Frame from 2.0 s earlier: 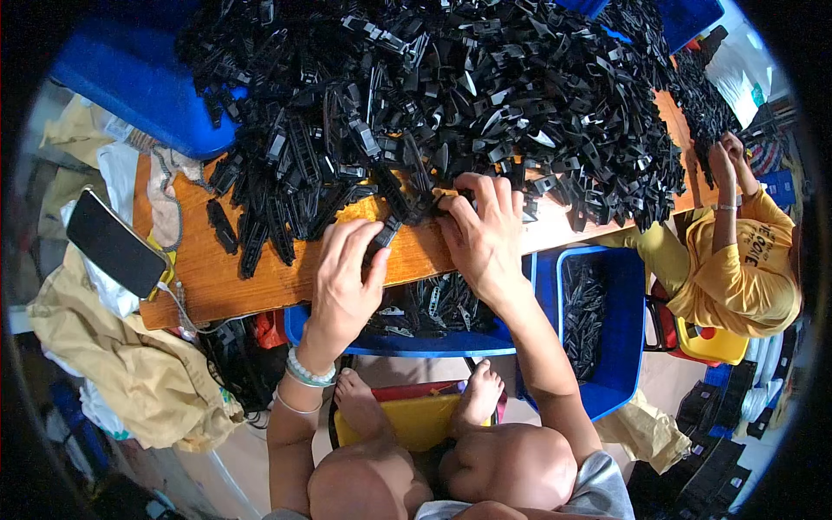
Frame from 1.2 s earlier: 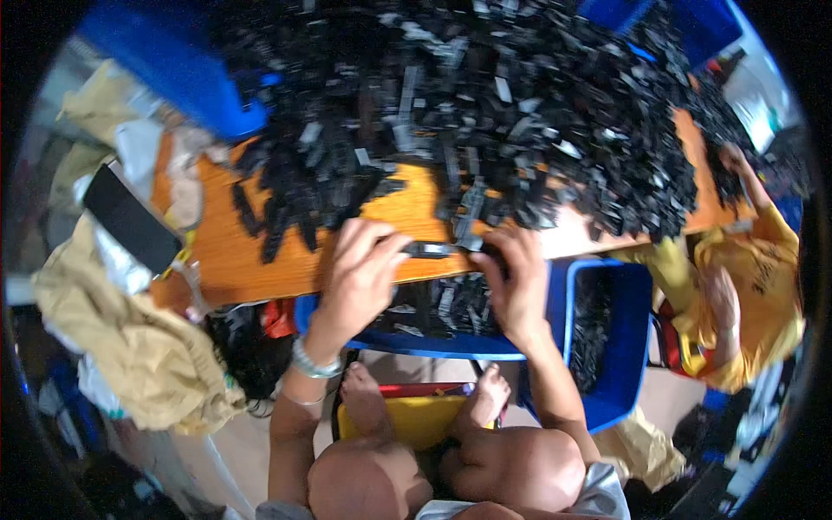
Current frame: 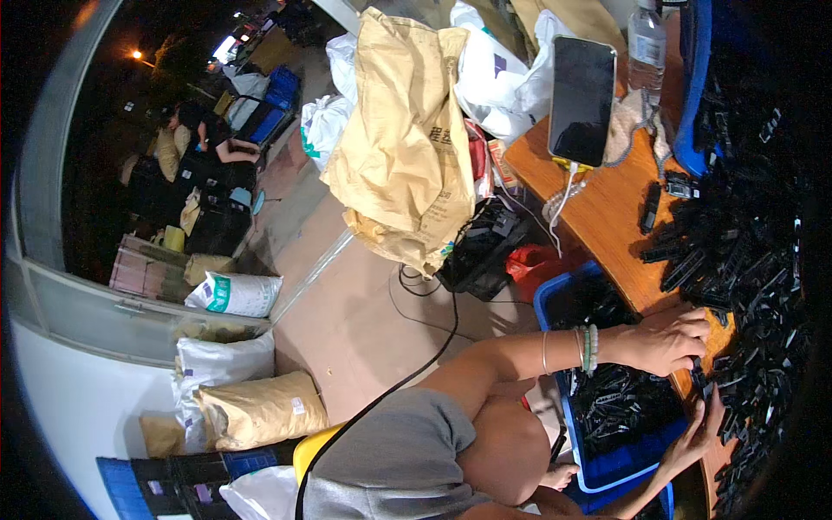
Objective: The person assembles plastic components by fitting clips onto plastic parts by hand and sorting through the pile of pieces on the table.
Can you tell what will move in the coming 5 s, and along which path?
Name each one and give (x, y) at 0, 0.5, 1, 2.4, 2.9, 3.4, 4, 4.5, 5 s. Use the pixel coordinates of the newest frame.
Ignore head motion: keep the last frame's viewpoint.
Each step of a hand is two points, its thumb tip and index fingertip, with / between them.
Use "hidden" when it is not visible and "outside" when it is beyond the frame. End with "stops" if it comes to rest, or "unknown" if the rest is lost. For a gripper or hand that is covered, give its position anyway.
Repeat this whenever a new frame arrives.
small black plastic clip: (709, 393) (704, 377) (686, 387) hidden hidden hidden hidden hidden hidden
long black plastic part: (714, 367) (714, 367) (714, 367) (690, 364) (691, 372) (704, 382) hidden hidden hidden
long black plastic part: hidden hidden hidden hidden hidden hidden (710, 293) (707, 345) (695, 357)
small black plastic clip: hidden hidden hidden hidden hidden hidden hidden (710, 363) (703, 385)
left hand: (686, 372)/(686, 358) (681, 364)/(694, 356) (673, 369)/(685, 358) (687, 366)/(705, 350) (690, 362)/(707, 357) (698, 384)/(706, 371) (699, 299)/(709, 284) (690, 341)/(698, 339) (680, 343)/(698, 332)
right hand: (703, 402)/(712, 385) (697, 389)/(713, 374) (674, 394)/(692, 382) (695, 394)/(712, 376) (684, 396)/(703, 392) (698, 398)/(709, 392) (702, 381)/(715, 361) (701, 367)/(720, 357) (692, 395)/(712, 382)

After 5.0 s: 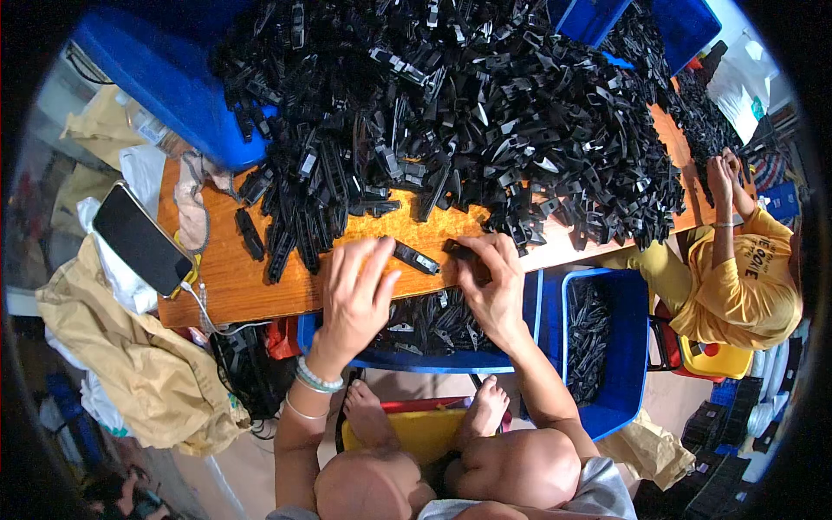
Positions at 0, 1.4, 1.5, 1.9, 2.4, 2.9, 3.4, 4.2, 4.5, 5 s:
small black plastic clip: (458, 250) (425, 268) (424, 269) hidden hidden hidden hidden hidden hidden hidden
long black plastic part: (433, 190) (433, 190) (433, 190) (433, 190) (376, 250) (425, 250) (420, 247) hidden hidden hidden
small black plastic clip: hidden hidden hidden hidden (525, 231) (464, 246) (432, 251) hidden hidden hidden
long black plastic part: hidden (374, 208) (374, 208) (374, 208) (374, 208) (374, 208) (374, 208) (424, 251) (416, 250) (416, 255)
small black plastic clip: hidden hidden hidden hidden hidden hidden hidden (468, 240) (448, 248) (446, 252)
left hand: (391, 269)/(388, 246) (395, 273)/(398, 253) (399, 277)/(403, 256) (428, 227)/(416, 203) (366, 274)/(371, 262) (411, 258)/(413, 235) (407, 255)/(414, 242) (405, 255)/(408, 244) (397, 258)/(394, 245) (398, 267)/(398, 249)
right hand: (462, 266)/(460, 239) (430, 281)/(431, 260) (429, 282)/(430, 261) (487, 258)/(497, 253) (520, 229)/(528, 217) (463, 251)/(458, 227) (432, 263)/(437, 240) (476, 237)/(473, 228) (449, 253)/(440, 231) (448, 264)/(443, 241)

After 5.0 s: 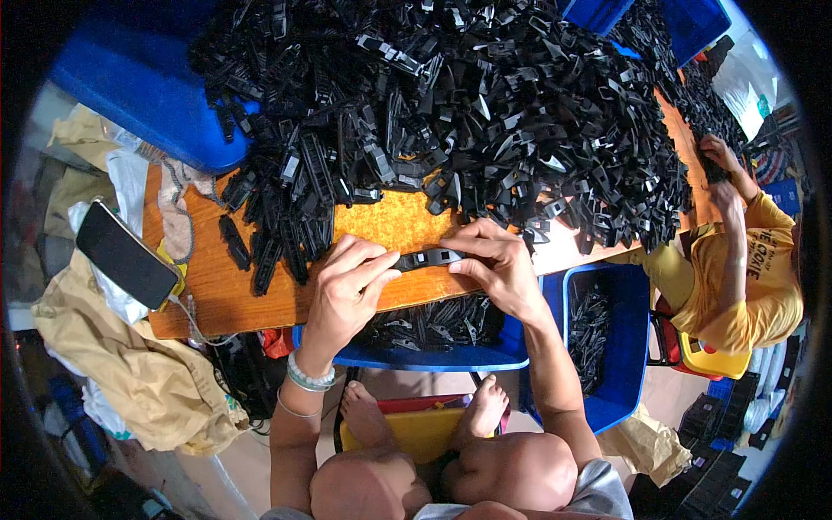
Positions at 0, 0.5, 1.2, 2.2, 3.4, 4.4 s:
long black plastic part: hidden hidden (374, 154) (387, 274) hidden hidden
small black plastic clip: hidden hidden (484, 219) (420, 272) hidden hidden
long black plastic part: hidden hidden hidden hidden (412, 216) (420, 252)
small black plastic clip: hidden hidden hidden (524, 251) (517, 237) (450, 263)
left hand: (394, 273)/(394, 254) (396, 276)/(396, 257) (369, 189)/(387, 157) (387, 281)/(379, 239) (397, 229)/(405, 204) (398, 254)/(399, 237)
right hand: (448, 269)/(442, 244) (450, 280)/(442, 253) (485, 224)/(487, 207) (435, 286)/(433, 258) (509, 250)/(520, 241) (455, 279)/(464, 261)

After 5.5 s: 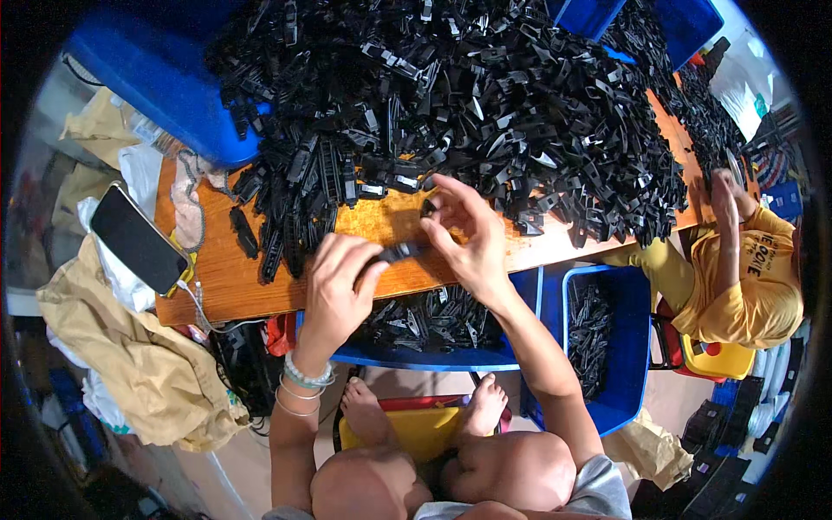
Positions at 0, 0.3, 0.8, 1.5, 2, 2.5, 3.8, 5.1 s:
small black plastic clip: (430, 208) (435, 258) hidden hidden hidden hidden hidden hidden
long black plastic part: hidden hidden hidden (414, 236) (409, 251) (396, 255) hidden hidden
small black plastic clip: hidden hidden hidden (448, 191) (440, 228) (414, 257) hidden hidden
left hand: (380, 259)/(373, 246) (392, 268)/(388, 253) (392, 255)/(392, 235) (400, 242)/(404, 218) (384, 259)/(385, 243) (386, 261)/(387, 246) (397, 269)/(396, 251) (400, 265)/(395, 247)
right hand: (423, 227)/(422, 203) (440, 271)/(440, 247) (437, 294)/(434, 270) (453, 199)/(451, 185) (434, 240)/(439, 214) (427, 270)/(423, 246) (442, 271)/(440, 251) (437, 269)/(435, 237)

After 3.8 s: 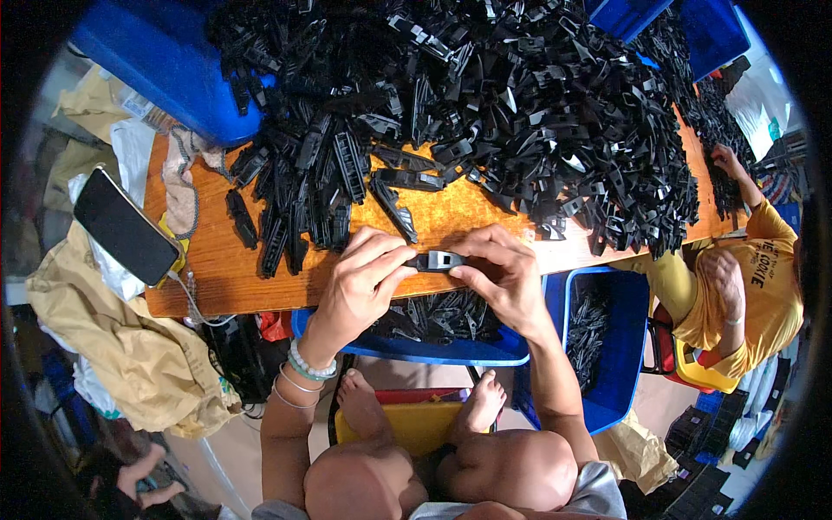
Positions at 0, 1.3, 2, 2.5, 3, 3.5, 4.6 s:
beige cloth with gray trim: (181, 185) (181, 185) (181, 185) (175, 167) (198, 240) (430, 184) (199, 176)
left hand: (409, 269)/(410, 251) (412, 265)/(409, 246) (411, 280)/(393, 246) (197, 157)/(167, 145) (254, 286)/(213, 274) (452, 196)/(461, 174) (232, 195)/(228, 165)
right hand: (456, 274)/(456, 253) (451, 271)/(453, 238) (458, 282)/(451, 258) (435, 329)/(426, 313) (455, 294)/(445, 270) (489, 268)/(490, 242) (498, 242)/(502, 223)

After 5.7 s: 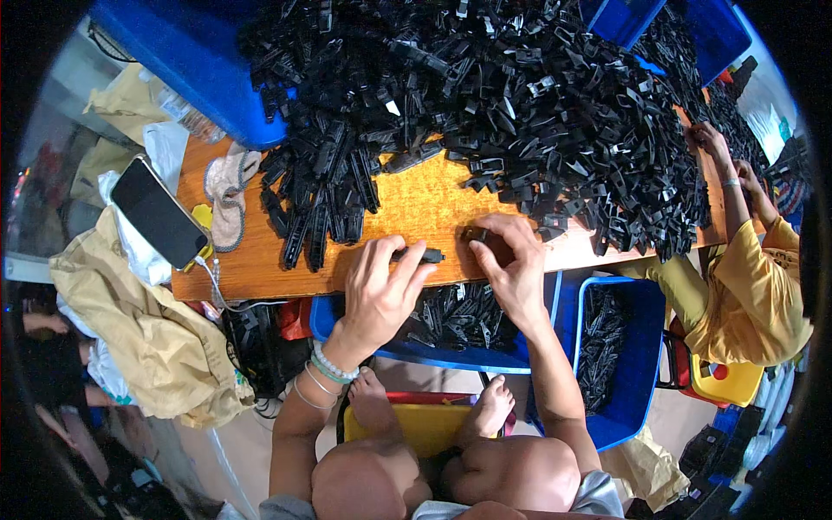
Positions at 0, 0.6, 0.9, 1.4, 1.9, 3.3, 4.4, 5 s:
small black plastic clip: (474, 234) (454, 250) (448, 255) (432, 263) hidden hidden hidden hidden
long black plastic part: (364, 179) (364, 179) (364, 179) (364, 179) (378, 184) (424, 254) hidden hidden
long black plastic part: hidden hidden (363, 200) (363, 200) (363, 200) (363, 200) (398, 213) (440, 230)
small black plastic clip: hidden hidden hidden hidden hidden hidden (494, 176) (463, 245)
left hand: (426, 267)/(420, 244) (405, 269)/(400, 246) (403, 269)/(401, 250) (408, 270)/(409, 252) (377, 195)/(387, 171) (410, 261)/(408, 241) (388, 237)/(390, 223) (432, 241)/(430, 215)
right hand: (480, 242)/(484, 220) (462, 262)/(462, 239) (458, 268)/(454, 244) (444, 275)/(441, 253) (493, 229)/(488, 207) (461, 272)/(459, 245) (490, 186)/(495, 179) (459, 257)/(464, 229)

